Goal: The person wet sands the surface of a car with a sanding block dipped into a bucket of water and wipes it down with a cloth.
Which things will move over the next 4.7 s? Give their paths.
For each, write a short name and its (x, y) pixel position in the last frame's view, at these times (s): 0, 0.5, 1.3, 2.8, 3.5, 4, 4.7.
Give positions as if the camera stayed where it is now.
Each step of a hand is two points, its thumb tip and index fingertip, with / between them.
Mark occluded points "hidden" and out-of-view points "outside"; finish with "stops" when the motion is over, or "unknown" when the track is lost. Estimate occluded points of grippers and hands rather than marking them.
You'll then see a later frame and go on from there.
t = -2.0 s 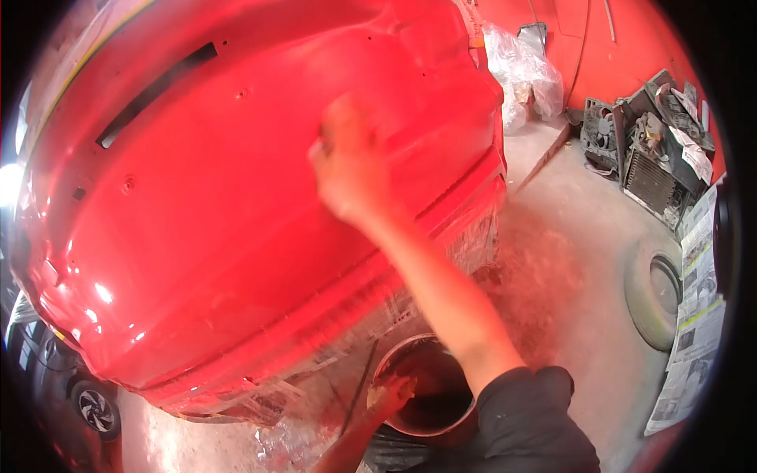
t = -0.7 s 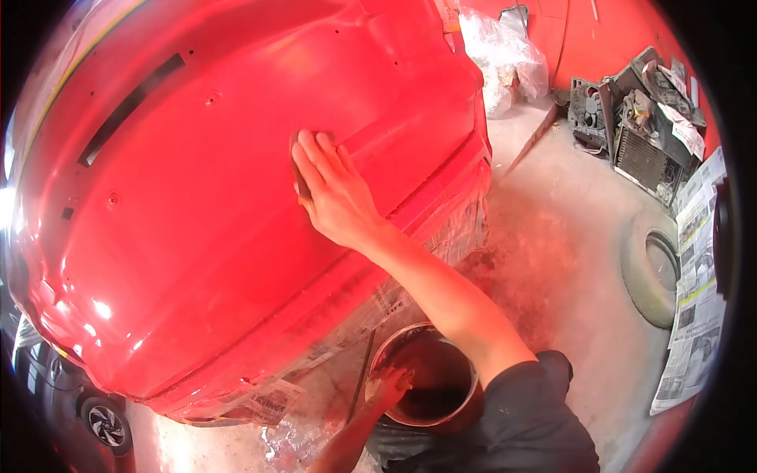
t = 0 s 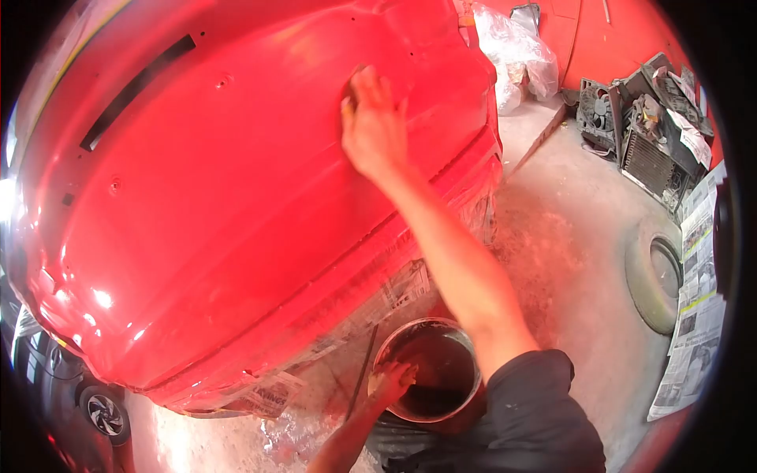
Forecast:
dark sanding block: (356, 95) (300, 151) (321, 115) (369, 71) (331, 58) (289, 59) (244, 78)
right hand: (342, 110)/(351, 81) (291, 159)/(293, 127) (304, 129)/(319, 96) (363, 85)/(370, 62) (308, 80)/(321, 46) (274, 70)/(289, 34) (249, 91)/(230, 65)

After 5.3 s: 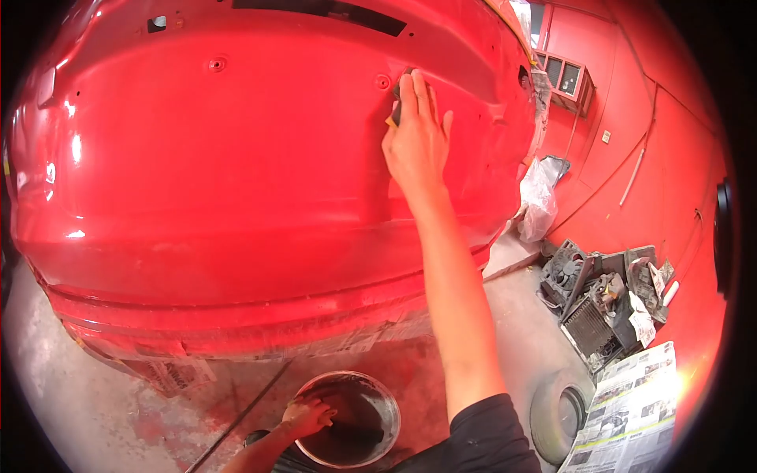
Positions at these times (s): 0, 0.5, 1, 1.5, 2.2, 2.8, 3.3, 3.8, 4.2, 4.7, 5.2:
dark sanding block: (400, 102) (383, 136) (410, 146) (407, 99) (390, 89) (456, 112) (392, 95) (413, 103) (428, 117) (389, 90) (395, 108)
right hand: (395, 116)/(408, 78) (372, 147)/(389, 110) (405, 165)/(415, 129) (412, 100)/(411, 81) (378, 79)/(370, 67) (452, 98)/(451, 91) (395, 85)/(394, 72) (407, 94)/(398, 80) (408, 105)/(405, 88) (375, 81)/(371, 62) (378, 119)/(398, 88)

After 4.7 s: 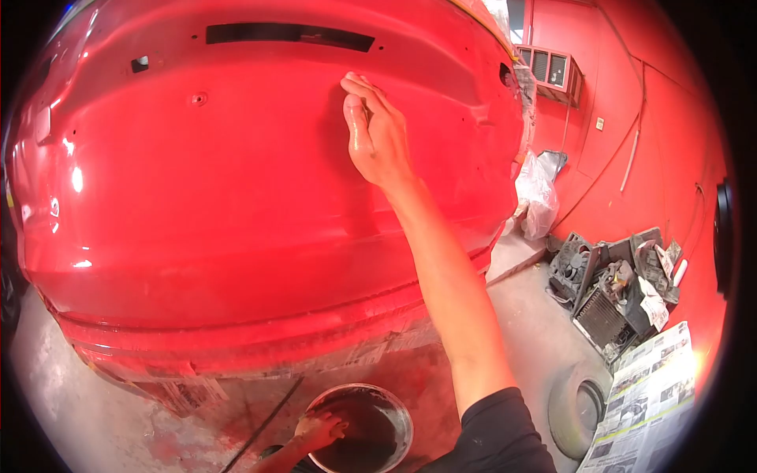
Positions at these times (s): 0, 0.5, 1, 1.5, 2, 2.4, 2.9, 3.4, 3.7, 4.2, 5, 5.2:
dark sanding block: (364, 106) (374, 122) (381, 135) (390, 128) (435, 123) (420, 121) (432, 128) (356, 158) (449, 153) (432, 153) hidden hidden
right hand: (349, 99)/(345, 80) (358, 135)/(375, 102) (367, 151)/(375, 111) (378, 140)/(381, 106) (412, 119)/(424, 98) (398, 127)/(425, 99) (409, 135)/(436, 112) (331, 161)/(368, 127) (427, 149)/(440, 135) (422, 145)/(434, 132) (343, 429)/(347, 422) (344, 428)/(344, 425)

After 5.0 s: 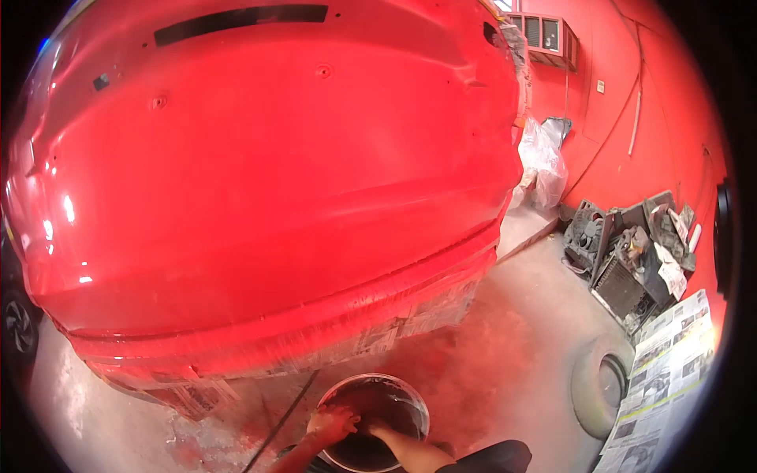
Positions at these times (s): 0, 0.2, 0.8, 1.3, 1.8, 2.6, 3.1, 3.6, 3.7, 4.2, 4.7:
dark sanding block: hidden hidden (460, 253) (430, 106) (403, 122) (416, 105) (338, 118) (322, 118) (376, 124) (395, 88) (367, 104)
right hand: (360, 421)/(364, 413) (360, 420)/(360, 417) (450, 255)/(458, 234) (403, 103)/(431, 85) (384, 114)/(415, 102) (406, 99)/(421, 83) (319, 124)/(341, 87) (298, 138)/(307, 99) (359, 121)/(371, 89) (377, 79)/(404, 65) (347, 109)/(361, 74)

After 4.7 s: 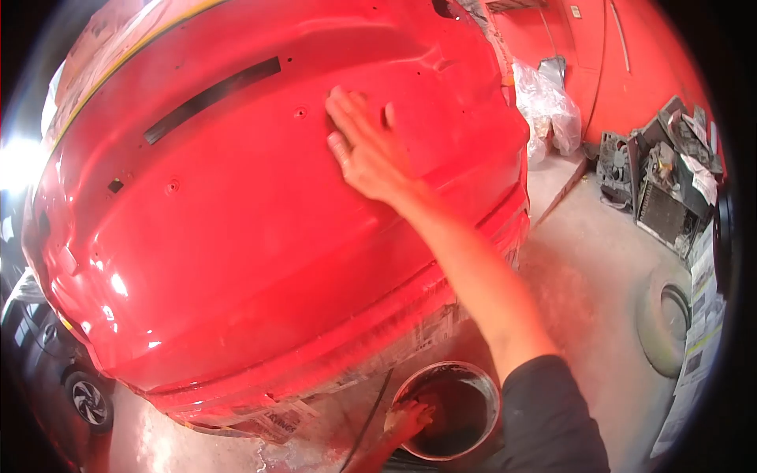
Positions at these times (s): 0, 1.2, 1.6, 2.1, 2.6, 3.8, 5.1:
dark sanding block: (348, 127) (390, 110) (387, 127) (356, 102) (331, 142) (423, 113) (420, 112)
right hand: (331, 137)/(333, 101) (370, 114)/(378, 80) (368, 136)/(369, 99) (341, 113)/(351, 81) (314, 160)/(320, 118) (403, 119)/(409, 96) (410, 119)/(414, 97)

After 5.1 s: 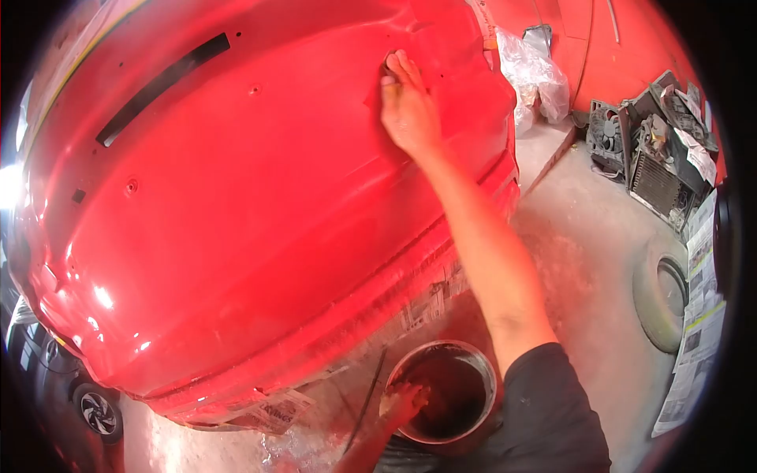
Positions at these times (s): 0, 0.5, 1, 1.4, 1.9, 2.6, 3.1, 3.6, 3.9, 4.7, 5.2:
dark sanding block: (392, 77) (381, 98) (318, 126) (309, 100) (304, 87) (356, 38) (257, 46) (241, 53) (284, 44) (230, 101) (234, 96)
right hand: (380, 85)/(384, 61) (363, 99)/(376, 78) (302, 137)/(310, 90) (297, 112)/(305, 81) (299, 96)/(302, 55) (336, 34)/(361, 22) (243, 35)/(295, 16) (216, 48)/(275, 16) (256, 42)/(303, 8) (234, 124)/(192, 100) (223, 128)/(188, 99)

